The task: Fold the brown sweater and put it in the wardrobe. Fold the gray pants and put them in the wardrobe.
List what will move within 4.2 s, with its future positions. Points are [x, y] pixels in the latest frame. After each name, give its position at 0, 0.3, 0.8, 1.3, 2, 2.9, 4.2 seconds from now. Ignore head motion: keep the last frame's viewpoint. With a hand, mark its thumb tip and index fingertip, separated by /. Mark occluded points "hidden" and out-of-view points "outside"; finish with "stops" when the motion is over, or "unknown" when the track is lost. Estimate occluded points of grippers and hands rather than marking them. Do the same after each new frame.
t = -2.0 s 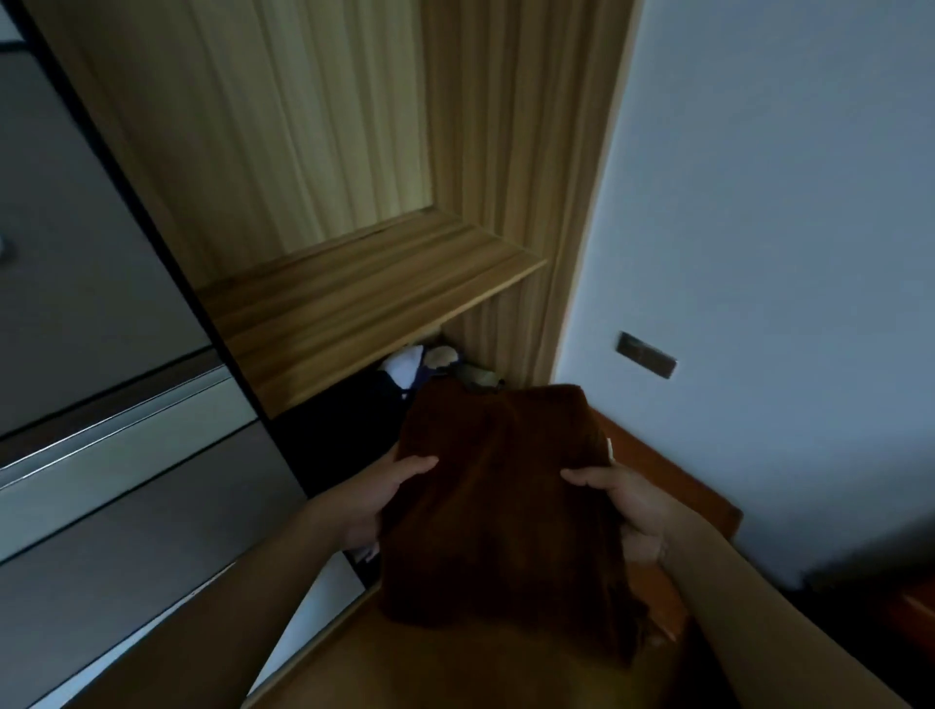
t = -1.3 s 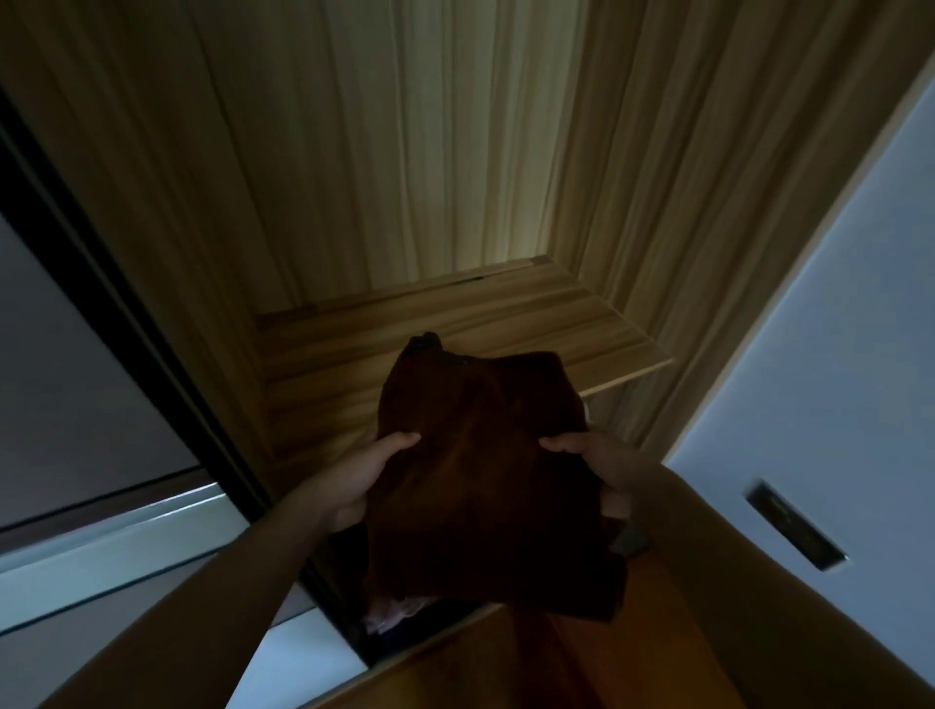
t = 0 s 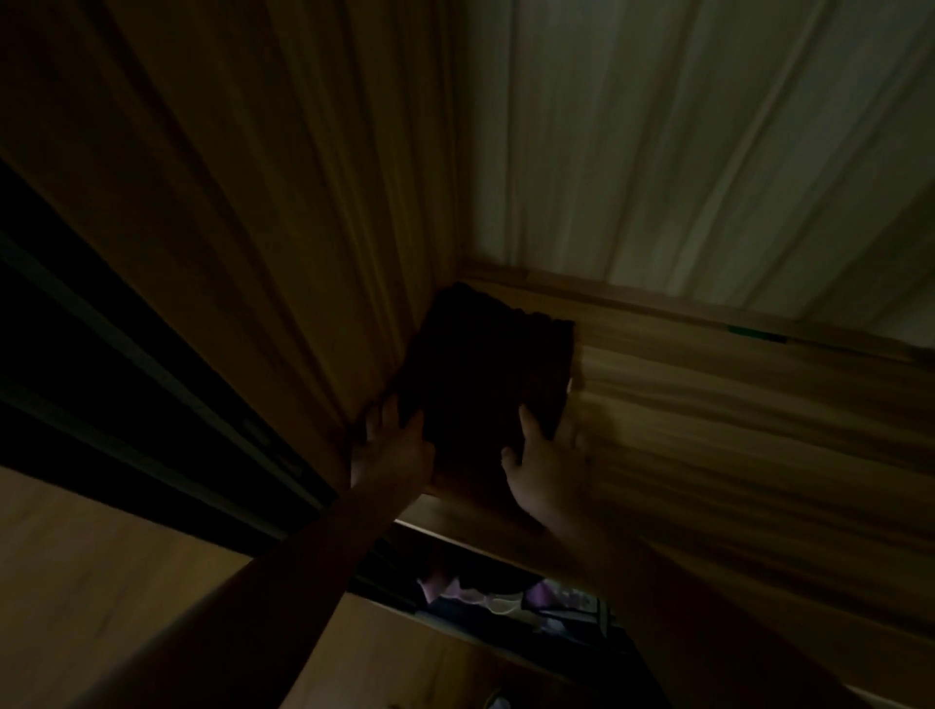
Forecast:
left hand: [428, 440]/[423, 398] [450, 436]/[442, 395] [464, 394]/[451, 354] [467, 397]/[451, 365] outside unknown
right hand: [503, 446]/[520, 404] [469, 456]/[490, 414] [496, 389]/[515, 357] [495, 397]/[516, 363] outside unknown

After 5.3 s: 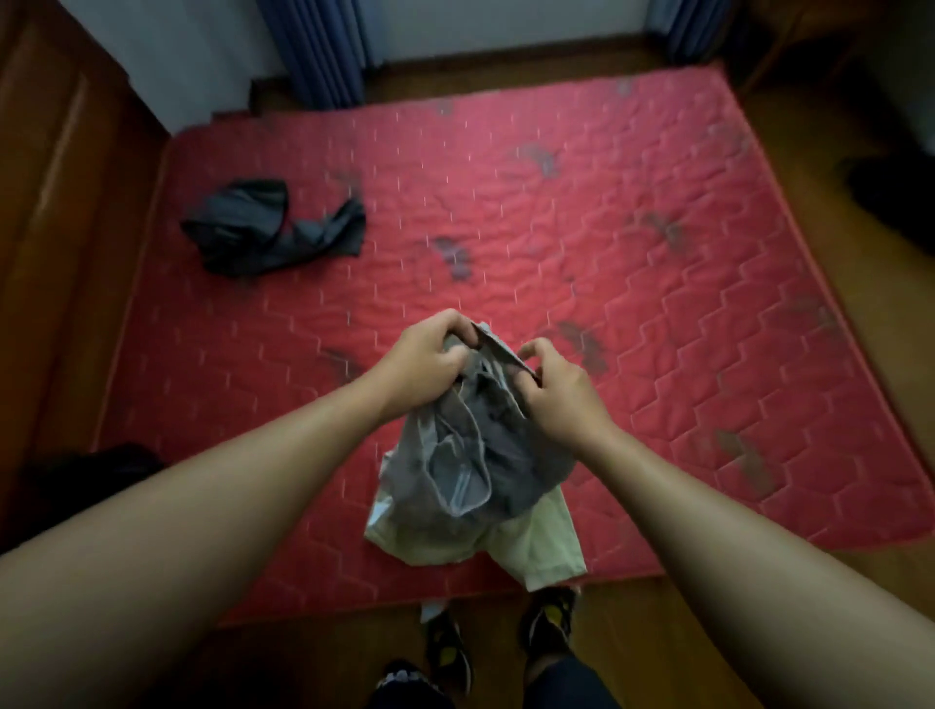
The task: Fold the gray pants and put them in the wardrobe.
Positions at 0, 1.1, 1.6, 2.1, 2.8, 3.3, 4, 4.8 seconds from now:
gray pants: [475, 446] [433, 508] [742, 590] outside outside outside outside outside
left hand: [451, 352]/[472, 345] [477, 286]/[492, 248] [657, 400]/[714, 359] outside outside outside outside outside
right hand: [512, 368]/[517, 364] [684, 386]/[625, 357] outside outside outside outside outside outside

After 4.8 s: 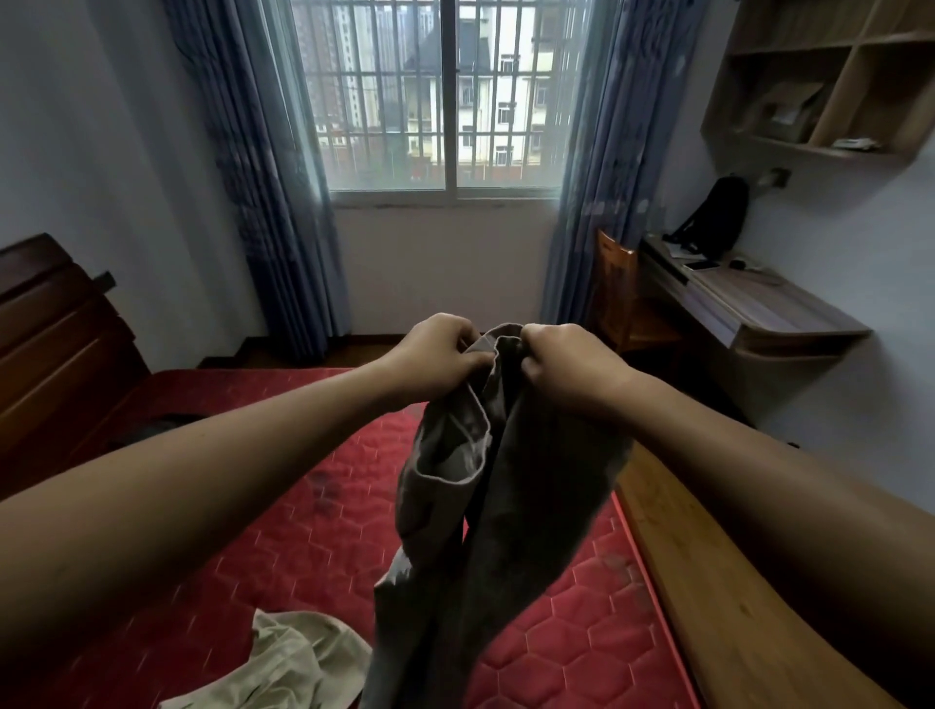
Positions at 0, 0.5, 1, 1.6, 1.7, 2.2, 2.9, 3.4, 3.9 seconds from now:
gray pants: [489, 504] [458, 533] [466, 524] [499, 517] [501, 516] [451, 482] [438, 466] [441, 456] [435, 427]
left hand: [491, 355]/[480, 364] [504, 363]/[471, 367] [439, 399]/[459, 407] [497, 432]/[474, 433] [462, 425]/[454, 434] [397, 334]/[407, 342] [369, 304]/[395, 317] [379, 274]/[387, 290] [351, 205]/[375, 218]
right hand: [525, 354]/[530, 359] [491, 388]/[487, 362] [520, 371]/[527, 370] [553, 334]/[531, 344] [561, 340]/[538, 356] [520, 361]/[547, 353] [507, 343]/[532, 350] [506, 324]/[510, 312] [507, 243]/[514, 194]

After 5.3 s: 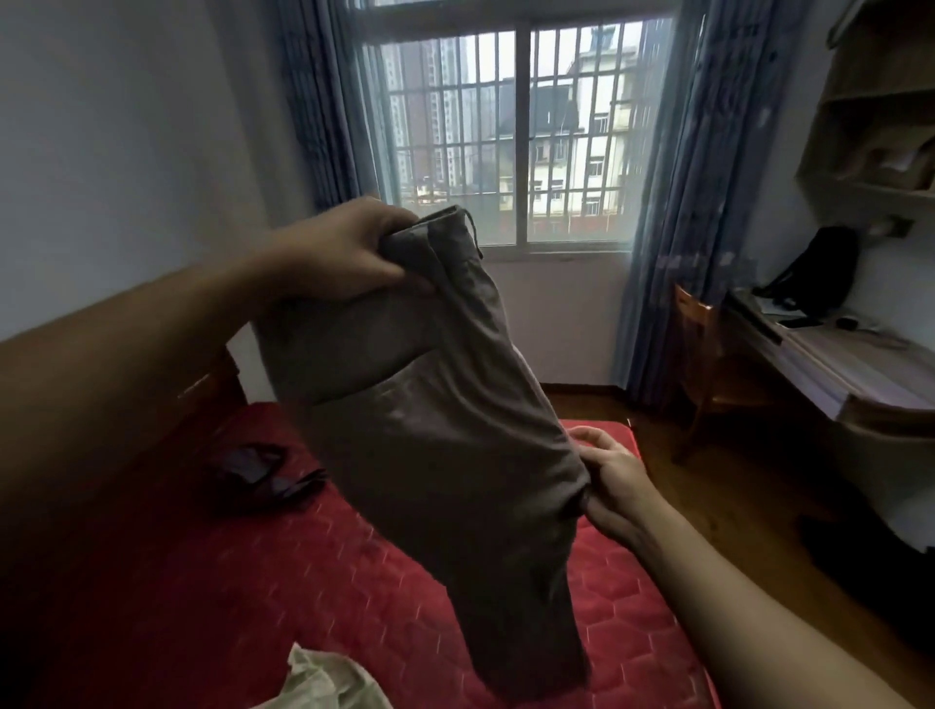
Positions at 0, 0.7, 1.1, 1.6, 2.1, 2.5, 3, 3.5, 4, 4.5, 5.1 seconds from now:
gray pants: [467, 482] [421, 481] [296, 461] [298, 453] [242, 387] [454, 491] [503, 587] [512, 574] [507, 628] [500, 634] [498, 643]
left hand: [435, 291]/[436, 272] [386, 290]/[391, 279] [362, 289]/[362, 278] [282, 324]/[291, 301] [287, 255]/[299, 223] [433, 380]/[435, 359] [473, 505]/[471, 497] [490, 509]/[485, 493] outside outside outside
right hand: [563, 453]/[563, 434] [488, 459]/[492, 416] [377, 322]/[375, 308] [419, 297]/[416, 276] [467, 276]/[463, 249] [535, 395]/[529, 373] [551, 518]/[549, 511] [557, 523]/[567, 510] outside outside outside

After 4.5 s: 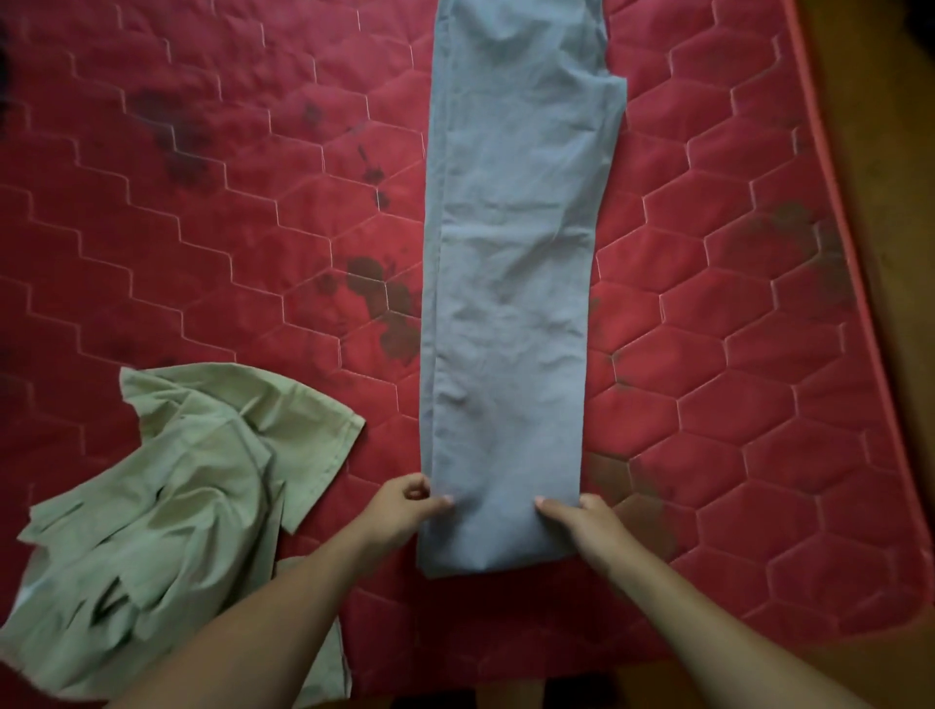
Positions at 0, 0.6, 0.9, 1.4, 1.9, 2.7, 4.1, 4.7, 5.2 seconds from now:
gray pants: [508, 256] [512, 273] [513, 278] [504, 270] [511, 263] [504, 230] [500, 274] [515, 272] [508, 192]
left hand: [447, 508]/[439, 508] [450, 549]/[457, 554] [446, 494]/[449, 498] [436, 366]/[433, 375] [464, 227]/[468, 230] [442, 136]/[445, 131] [447, 540]/[448, 514] [428, 484]/[446, 486] [443, 335]/[433, 323]
right hand: [533, 505]/[530, 507] [541, 568]/[535, 578] [542, 498]/[540, 500] [563, 365]/[555, 374] [558, 218]/[546, 224] [577, 150]/[568, 154] [542, 517]/[545, 502] [577, 476]/[568, 483] [540, 338]/[562, 318]

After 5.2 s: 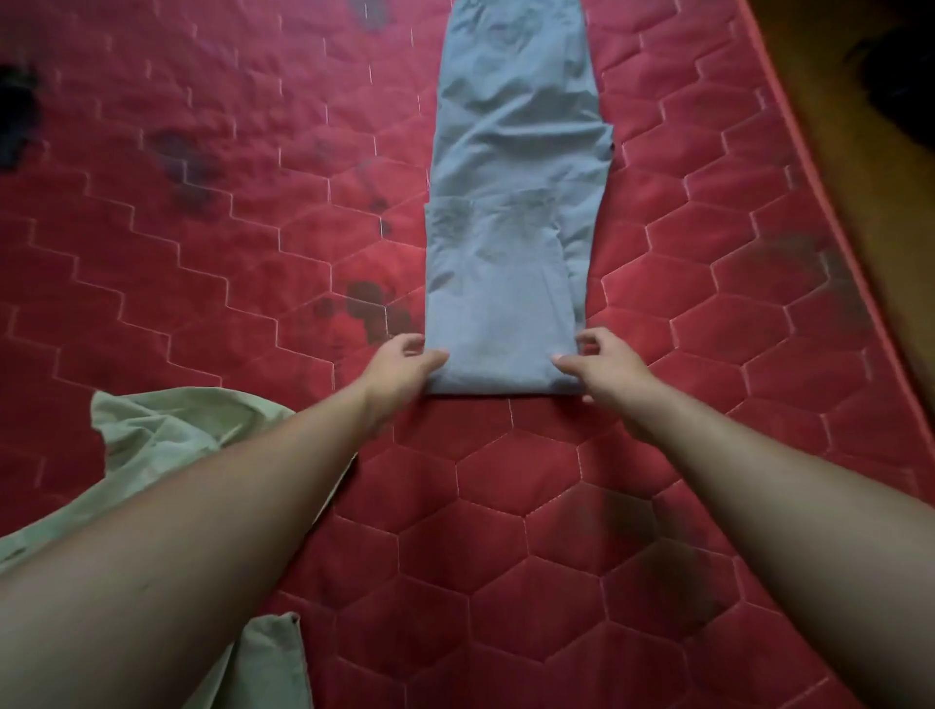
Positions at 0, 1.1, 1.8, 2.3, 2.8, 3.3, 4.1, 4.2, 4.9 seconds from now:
gray pants: [511, 212] [526, 407] [526, 401] [524, 304] [523, 316] [523, 344] [524, 323] [526, 335] [522, 342]
left hand: [444, 355]/[433, 346] [441, 642]/[446, 626] [451, 452]/[447, 447] [460, 122]/[424, 97] [452, 405]/[443, 369] [456, 290]/[446, 275] [447, 185]/[441, 177] [445, 197]/[426, 173] [511, 304]/[503, 257]
right hand: [548, 360]/[570, 342] [591, 621]/[607, 621] [560, 450]/[565, 460] [567, 135]/[590, 128] [576, 402]/[579, 401] [556, 275]/[570, 292] [559, 172]/[558, 156] [564, 178]/[566, 143] [524, 312]/[528, 268]

